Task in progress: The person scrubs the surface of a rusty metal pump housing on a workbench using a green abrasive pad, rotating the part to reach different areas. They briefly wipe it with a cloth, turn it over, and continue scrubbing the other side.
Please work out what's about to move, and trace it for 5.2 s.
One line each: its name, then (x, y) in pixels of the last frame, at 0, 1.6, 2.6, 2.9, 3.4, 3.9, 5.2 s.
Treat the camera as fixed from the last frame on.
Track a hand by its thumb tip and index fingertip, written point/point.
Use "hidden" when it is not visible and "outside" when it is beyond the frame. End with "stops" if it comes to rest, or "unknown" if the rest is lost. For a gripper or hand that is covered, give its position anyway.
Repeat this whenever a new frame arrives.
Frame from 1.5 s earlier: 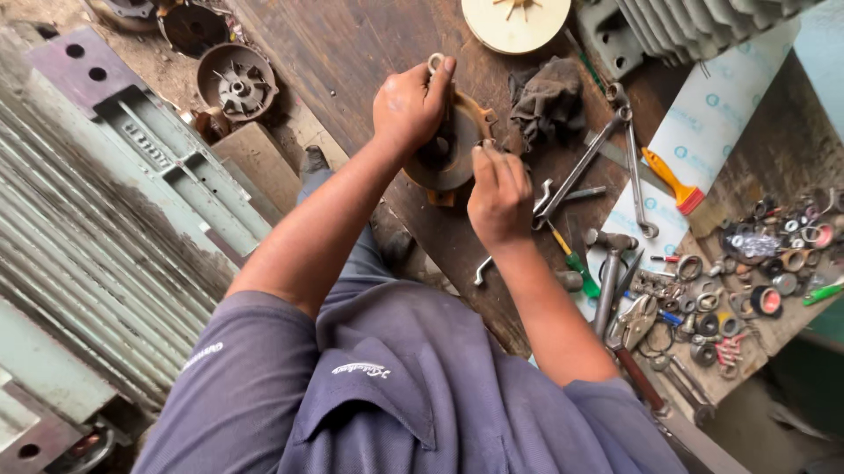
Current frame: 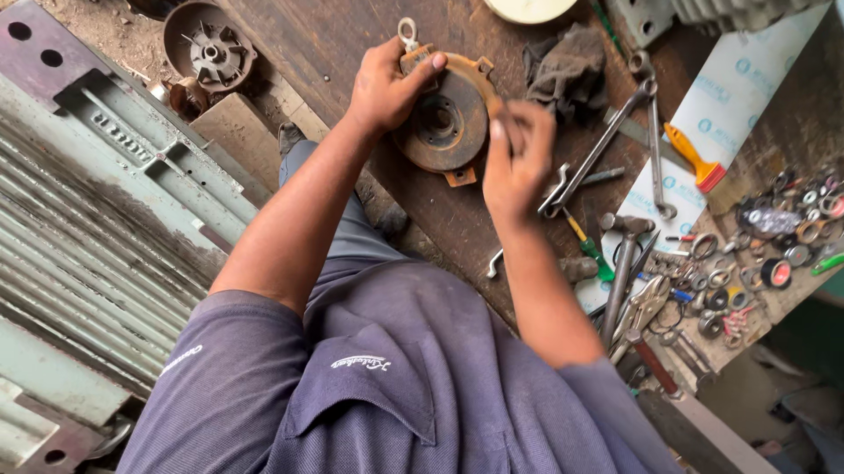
rusty round metal pump housing: (442, 116) (432, 108) (431, 105) (429, 99) (423, 102) (418, 110) (414, 123)
green abrasive pad: (502, 121) hidden (492, 295) (506, 153) (480, 128) (463, 82) (468, 153)
left hand: (441, 61)/(425, 61) (427, 54)/(418, 60) (435, 34)/(418, 34) (416, 24)/(406, 39) (391, 28)/(392, 53) (396, 49)/(396, 66) (473, 93)/(451, 59)
right hand: (498, 129)/(515, 117) (490, 240)/(483, 234) (497, 308)/(468, 297) (505, 159)/(517, 142) (472, 127)/(484, 117) (469, 105)/(472, 84) (471, 173)/(461, 158)

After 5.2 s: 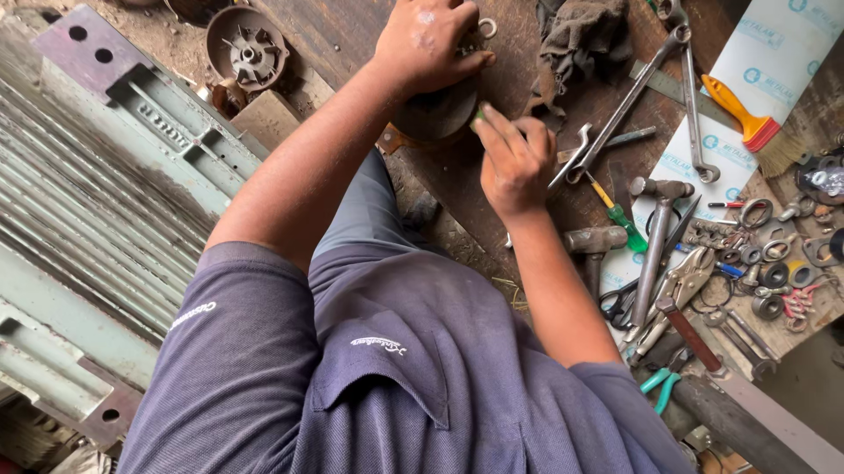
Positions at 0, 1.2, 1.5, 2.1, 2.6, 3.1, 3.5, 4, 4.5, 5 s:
rusty round metal pump housing: (430, 95) (437, 107) (433, 108) (428, 110) (429, 106) (429, 105) (427, 103) (428, 101) (435, 105) (443, 113)
green abrasive pad: (483, 118) (500, 102) (508, 109) (506, 99) (507, 83) (501, 95) (504, 85) (494, 52) (501, 87) (508, 114)
left hand: (489, 59)/(465, 25) (492, 51)/(460, 39) (489, 50)/(463, 26) (481, 56)/(447, 40) (478, 54)/(443, 42) (478, 50)/(444, 36) (476, 41)/(443, 33) (468, 29)/(447, 35) (475, 33)/(453, 37) (491, 46)/(468, 49)
right hand: (487, 140)/(475, 124) (487, 94)/(495, 81) (483, 118)/(486, 97) (482, 103)/(520, 58) (481, 83)/(517, 51) (479, 95)/(490, 84) (478, 87)/(485, 73) (479, 80)/(482, 67) (486, 97)/(479, 82) (496, 111)/(492, 93)

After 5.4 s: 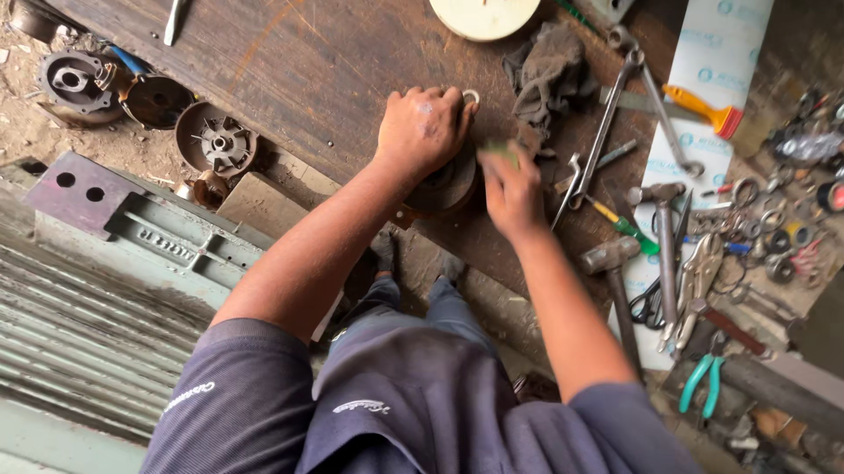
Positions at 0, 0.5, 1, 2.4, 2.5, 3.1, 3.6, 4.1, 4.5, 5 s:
green abrasive pad: (497, 154) (493, 163) (501, 158) (496, 160) (496, 170) (498, 162) (492, 131) (499, 156) (492, 172) (514, 216)
left hand: (472, 107)/(448, 111) (467, 107)/(446, 110) (451, 92)/(431, 98) (451, 161)/(461, 119) (452, 158)/(461, 116) (452, 157)/(461, 115) (453, 169)/(463, 101) (452, 169)/(459, 100) (450, 160)/(456, 97) (468, 118)/(428, 93)
right hand: (486, 160)/(479, 149) (480, 170)/(475, 156) (487, 174)/(483, 160) (477, 162)/(475, 150) (479, 170)/(476, 159) (478, 160)/(476, 149) (478, 154)/(475, 143) (479, 169)/(477, 161) (469, 185)/(468, 178) (489, 233)/(497, 209)

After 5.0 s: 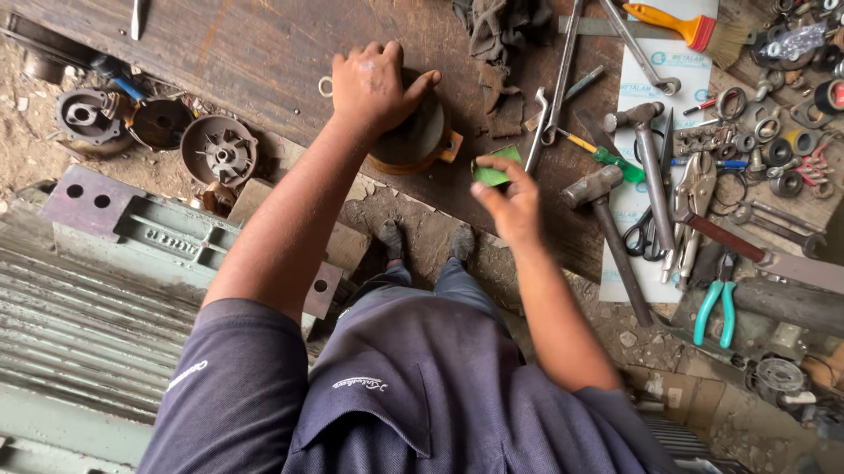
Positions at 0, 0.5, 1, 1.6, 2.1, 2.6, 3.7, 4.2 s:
rusty round metal pump housing: (402, 125) (383, 149) (376, 157) (387, 155) (389, 157) (394, 153) (409, 145) (412, 140)
green abrasive pad: (497, 167) (527, 175) (394, 134) (425, 152) (401, 124) (446, 151) (461, 113) (488, 144)
left hand: (436, 75)/(394, 58) (377, 87)/(359, 97) (365, 102)/(346, 111) (360, 103)/(354, 115) (367, 103)/(359, 115) (367, 102)/(359, 115) (382, 78)/(373, 94) (382, 74)/(376, 89)
right hand: (475, 189)/(478, 163) (519, 190)/(524, 180) (405, 149)/(404, 135) (415, 150)/(417, 141) (418, 142)/(419, 132) (436, 164)/(439, 159) (461, 142)/(440, 121) (508, 153)/(486, 137)

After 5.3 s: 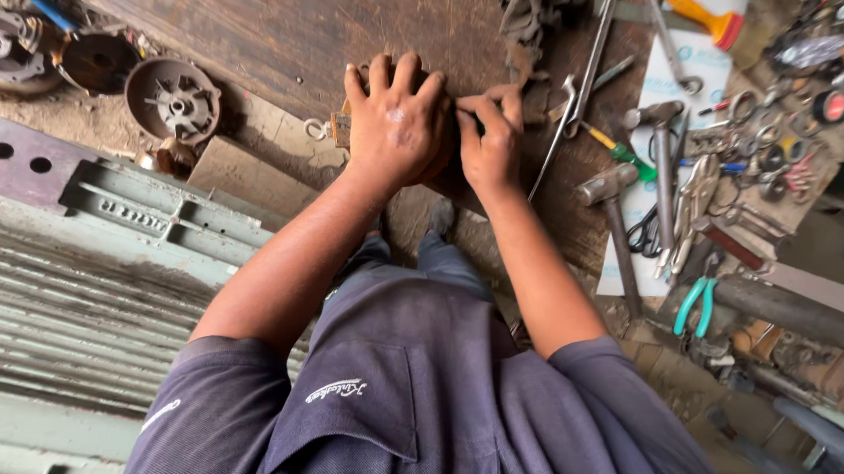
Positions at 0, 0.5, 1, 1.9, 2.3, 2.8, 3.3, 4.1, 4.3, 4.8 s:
green abrasive pad: (477, 116) (472, 122) (473, 131) (475, 107) (479, 140) (494, 136) (490, 126) (485, 145) (489, 128) (475, 115)
right hand: (463, 123)/(463, 113) (461, 129)/(461, 121) (462, 129)/(457, 119) (467, 120)/(466, 109) (469, 129)/(464, 116) (485, 132)/(491, 123) (473, 121)/(475, 114) (472, 122)/(474, 115) (471, 112)/(475, 107) (465, 113)/(468, 110)

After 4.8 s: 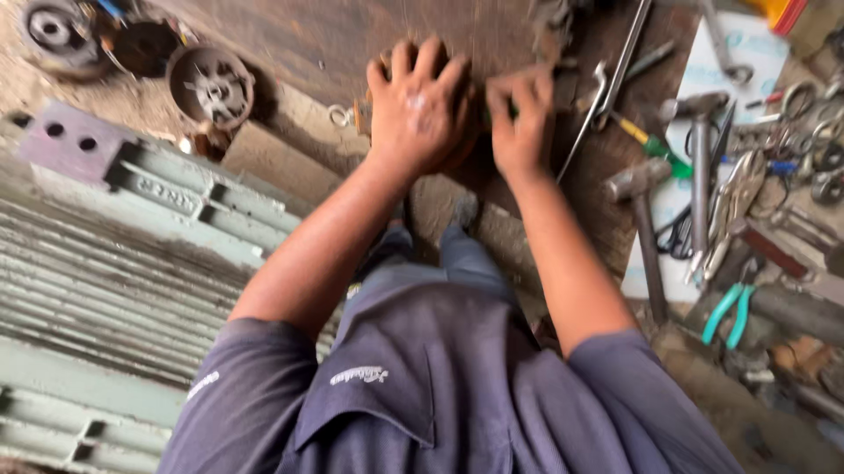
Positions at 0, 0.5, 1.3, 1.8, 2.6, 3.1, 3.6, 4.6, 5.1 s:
rusty round metal pump housing: (425, 118) (425, 113) (422, 110) (424, 111) (422, 113) (421, 113) (420, 106) (407, 105) (408, 103)
green abrasive pad: (501, 105) (504, 84) (497, 90) (497, 106) (498, 108) (493, 90) (491, 149) (485, 91) (472, 56)
left hand: (475, 96)/(464, 68) (465, 87)/(459, 57) (469, 83)/(461, 51) (470, 88)/(463, 56) (466, 91)/(457, 57) (466, 90)/(457, 54) (458, 78)/(444, 47) (446, 86)/(402, 33) (448, 85)/(403, 37)
right hand: (491, 103)/(494, 99) (495, 83)/(497, 73) (488, 102)/(488, 92) (485, 96)/(484, 82) (484, 98)/(495, 85) (480, 96)/(495, 87) (478, 137)/(493, 123) (469, 118)/(463, 89) (481, 108)/(450, 53)

